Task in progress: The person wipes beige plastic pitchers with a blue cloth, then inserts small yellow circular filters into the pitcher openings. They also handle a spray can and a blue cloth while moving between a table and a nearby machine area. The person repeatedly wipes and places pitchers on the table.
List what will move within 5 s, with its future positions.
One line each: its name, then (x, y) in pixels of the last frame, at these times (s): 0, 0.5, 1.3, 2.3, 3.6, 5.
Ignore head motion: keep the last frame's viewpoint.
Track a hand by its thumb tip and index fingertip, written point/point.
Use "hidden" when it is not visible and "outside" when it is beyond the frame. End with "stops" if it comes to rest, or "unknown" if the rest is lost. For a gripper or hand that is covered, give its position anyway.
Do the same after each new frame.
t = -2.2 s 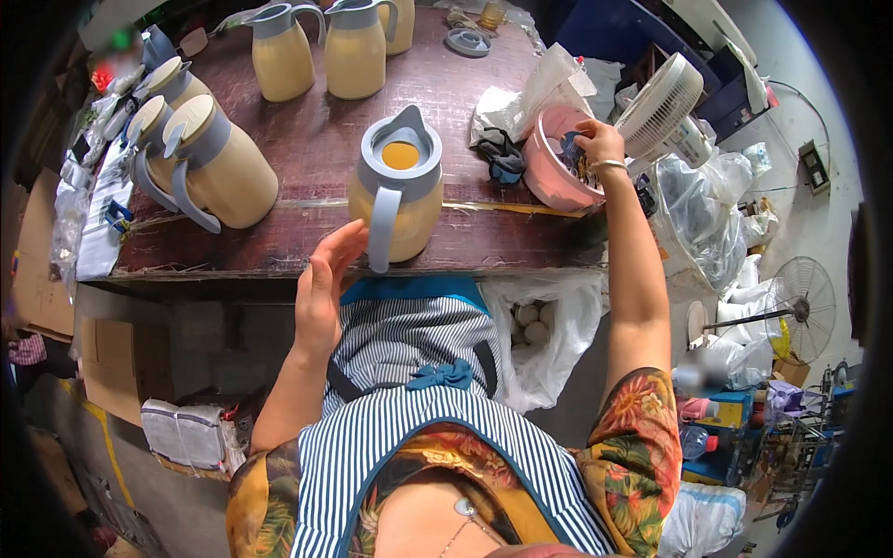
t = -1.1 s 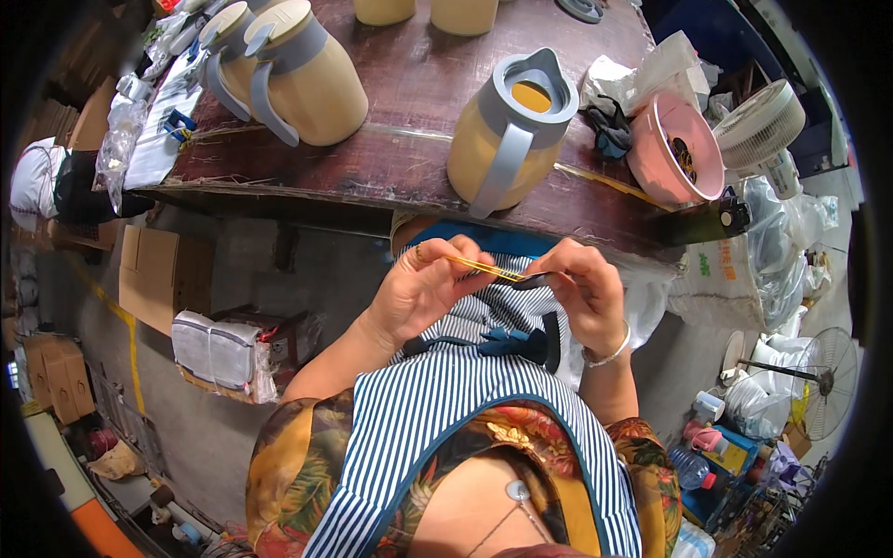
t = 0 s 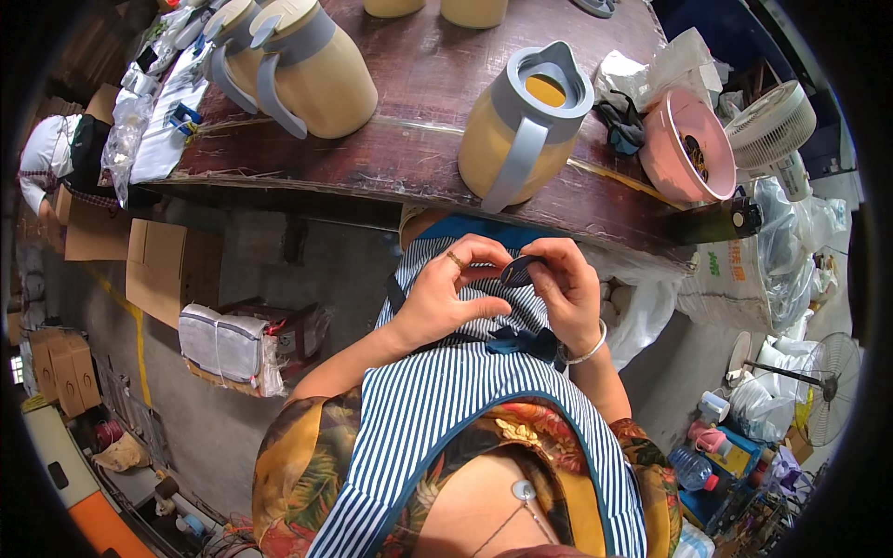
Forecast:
beige pitcher with gray handle: (522, 130) (522, 130) (522, 130) (451, 143) (519, 211) (457, 114)
round tag with gold string: (520, 271) (530, 262) (530, 128) hidden (500, 213) (458, 88)
beige lid with gray lever: hidden hidden hidden hidden (623, 248) (479, 43)
left hand: (509, 302)/(510, 259) (416, 215)/(421, 236) (525, 147)/(558, 108) (420, 120)/(408, 96) (528, 275)/(529, 230) (510, 126)/(487, 82)
right hand: (530, 271)/(527, 252) (538, 254)/(534, 233) (548, 122)/(588, 77) (562, 258)/(590, 233) (615, 259)/(632, 170) (512, 120)/(497, 23)

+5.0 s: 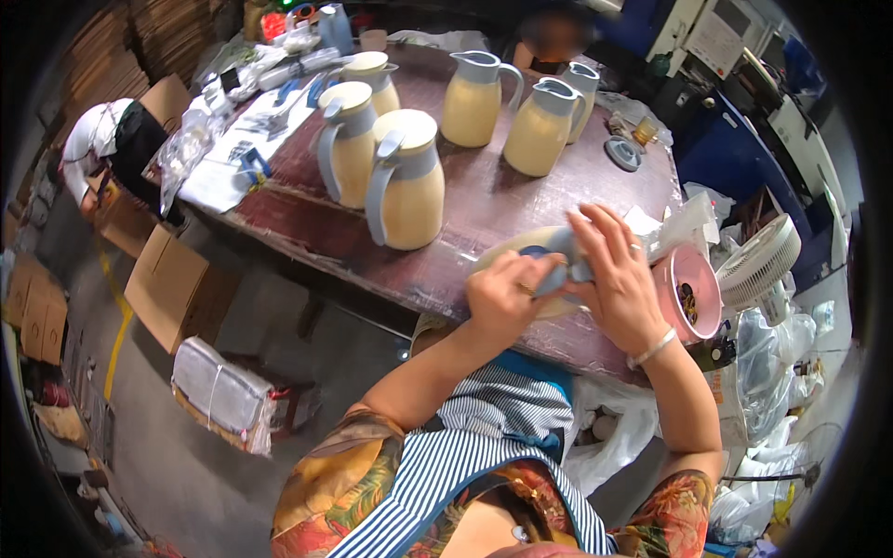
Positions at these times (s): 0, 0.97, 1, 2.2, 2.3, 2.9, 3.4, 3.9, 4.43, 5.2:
beige pitcher with gray handle: (527, 272) (382, 155) stops
beige pitcher with gray handle: (473, 102) (478, 113) (476, 113) (512, 274) (512, 274) (512, 274) (513, 282) (486, 289) (515, 307) (525, 404)
beige pitcher with gray handle: (540, 128) (575, 231) (577, 236) (590, 263) stops
round tag with gold string: hidden hidden hidden (627, 354) (571, 377) (542, 300) (476, 264) (444, 334) (479, 345) (544, 364)
beige lid with gray lever: (583, 255) (380, 104) stops
beige lid with gray lever: hidden hidden hidden hidden hidden hidden hidden hidden (597, 437) (591, 408)
left hand: (561, 288)/(557, 255) (503, 80)/(487, 55) (501, 85)/(485, 61) (524, 414)/(525, 368) (555, 396)/(555, 355) (491, 297)/(491, 264) (463, 226)/(480, 197) (434, 291)/(427, 271) (493, 320)/(468, 301) (540, 411)/(531, 376)
right hand: (565, 285)/(575, 213) (597, 230)/(600, 211) (593, 244)/(597, 220) (646, 347)/(640, 340) (586, 370)/(585, 361) (554, 298)/(559, 288) (485, 279)/(499, 281) (583, 413)/(588, 415) (601, 429)/(613, 429) (582, 440)/(575, 368)

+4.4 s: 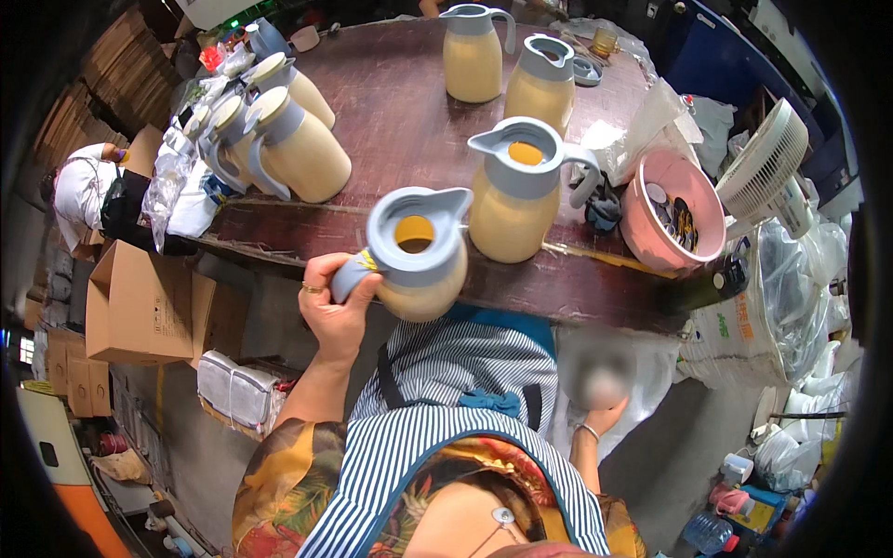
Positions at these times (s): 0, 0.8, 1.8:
beige pitcher with gray handle: (417, 259) (424, 368) (401, 305)
round tag with gold string: (373, 309) (413, 322) (402, 304)
beige lid with gray lever: (603, 386) (460, 374) (456, 316)
left hand: (379, 280)/(348, 267) (425, 376)/(400, 337) (444, 352)/(407, 325)
right hand: (605, 377)/(623, 375) (466, 415)/(423, 324) (428, 326)/(413, 230)

